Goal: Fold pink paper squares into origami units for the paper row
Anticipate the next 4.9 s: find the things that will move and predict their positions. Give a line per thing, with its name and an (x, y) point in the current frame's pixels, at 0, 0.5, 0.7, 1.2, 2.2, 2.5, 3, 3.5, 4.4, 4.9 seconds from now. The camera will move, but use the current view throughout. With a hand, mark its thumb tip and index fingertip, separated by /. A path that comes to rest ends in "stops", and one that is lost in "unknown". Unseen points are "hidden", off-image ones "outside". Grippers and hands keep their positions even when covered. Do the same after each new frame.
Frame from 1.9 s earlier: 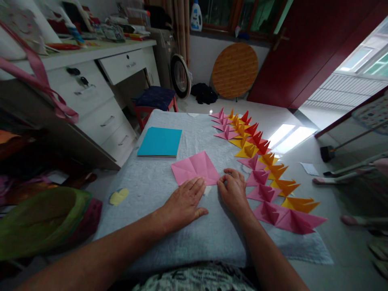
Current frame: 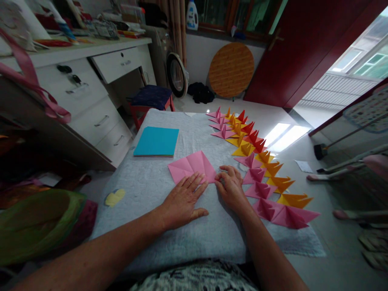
right hand: (219, 181)/(216, 182) (218, 178)/(216, 182) (217, 180)/(215, 182) (216, 178)/(214, 183) (217, 179)/(218, 182) (225, 179)/(220, 176) (214, 198)/(205, 188) (211, 205)/(208, 188) (205, 198)/(201, 190) (193, 200)/(191, 184)

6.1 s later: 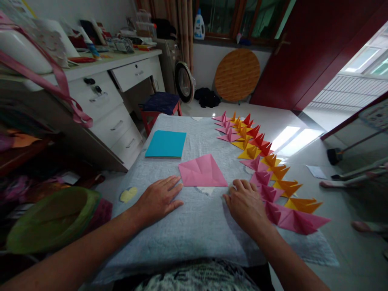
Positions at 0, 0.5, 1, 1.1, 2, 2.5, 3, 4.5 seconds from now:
left hand: (180, 200)/(182, 187) (178, 181)/(189, 162) (183, 175)/(191, 170) (183, 175)/(189, 173) (196, 186)/(197, 187) (195, 182)/(192, 185) (190, 177)/(189, 174) (188, 172)/(188, 173)
right hand: (224, 194)/(228, 194) (211, 181)/(206, 181) (222, 177)/(214, 176) (222, 178)/(215, 176) (217, 180)/(209, 179) (215, 180)/(211, 181) (216, 179)/(213, 180) (218, 177)/(216, 181)

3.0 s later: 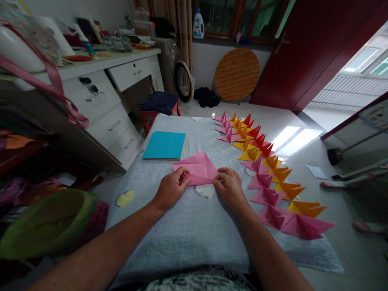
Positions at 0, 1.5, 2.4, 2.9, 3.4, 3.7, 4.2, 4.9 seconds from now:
left hand: (189, 179)/(189, 176) (187, 174)/(187, 175) (205, 206)/(205, 181) (209, 208)/(210, 185) stops
right hand: (216, 181)/(214, 182) (218, 179)/(217, 183) (217, 179)/(216, 183) (219, 179)/(218, 183) (220, 180)/(219, 183) (221, 179)/(219, 183) (224, 180)/(222, 180) (221, 181)/(221, 178)

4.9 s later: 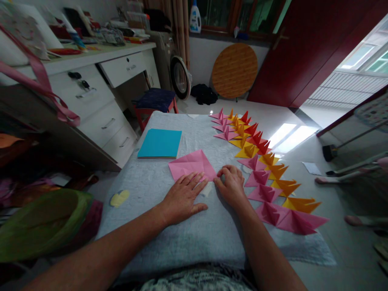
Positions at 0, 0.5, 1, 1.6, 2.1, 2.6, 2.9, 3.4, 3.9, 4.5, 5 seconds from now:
left hand: (207, 207)/(208, 181) (207, 207)/(207, 181) (206, 208)/(203, 179) (198, 208)/(190, 179) (182, 213)/(181, 186) (180, 212)/(176, 187) (178, 206)/(175, 187) (176, 168)/(179, 158) (182, 168)/(179, 156) (179, 167)/(175, 157) (181, 169)/(183, 165)
right hand: (218, 178)/(218, 176) (228, 172)/(225, 171) (210, 184)/(203, 184) (199, 185)/(196, 186) (186, 199)/(185, 182) (211, 195)/(212, 182) (221, 184)/(224, 183) (214, 179)/(213, 175) (216, 170)/(220, 164) (219, 169)/(224, 156) (208, 181)/(197, 170)

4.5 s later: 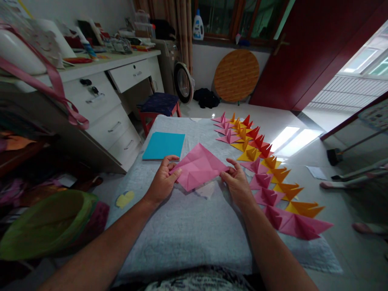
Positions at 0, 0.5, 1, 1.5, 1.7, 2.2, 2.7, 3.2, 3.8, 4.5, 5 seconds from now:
left hand: (183, 169)/(179, 160) (185, 172)/(186, 167) (182, 172)/(187, 169) (178, 178)/(189, 167) (185, 181)/(189, 181) (192, 188)/(193, 189) (190, 182)/(190, 184) (191, 185)/(184, 190) (188, 181)/(186, 183) (188, 178)/(184, 182) (189, 177)/(184, 182)
right hand: (221, 171)/(227, 159) (210, 184)/(200, 173) (214, 183)/(202, 184) (216, 188)/(208, 182) (214, 190)/(208, 181) (209, 190)/(204, 183) (211, 183)/(209, 186) (214, 185)/(212, 188) (216, 184)/(215, 188) stops

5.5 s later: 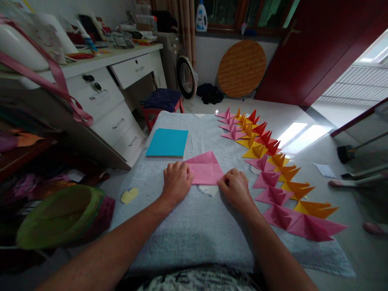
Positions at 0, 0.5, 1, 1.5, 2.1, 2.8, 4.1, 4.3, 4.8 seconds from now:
left hand: (192, 173)/(189, 173) (202, 191)/(204, 182) (212, 211)/(211, 184) (213, 211)/(211, 185) (216, 218)/(216, 187) (216, 217)/(216, 186) (208, 213)/(207, 182) (199, 214)/(199, 183) (189, 214)/(189, 187)
right hand: (220, 181)/(222, 187) (222, 180)/(224, 186) (227, 185)/(225, 185) (227, 183)/(226, 186) (235, 184)/(230, 181) (223, 182)/(228, 179) (218, 188)/(210, 187) (210, 189)/(204, 187) (195, 205)/(197, 186)

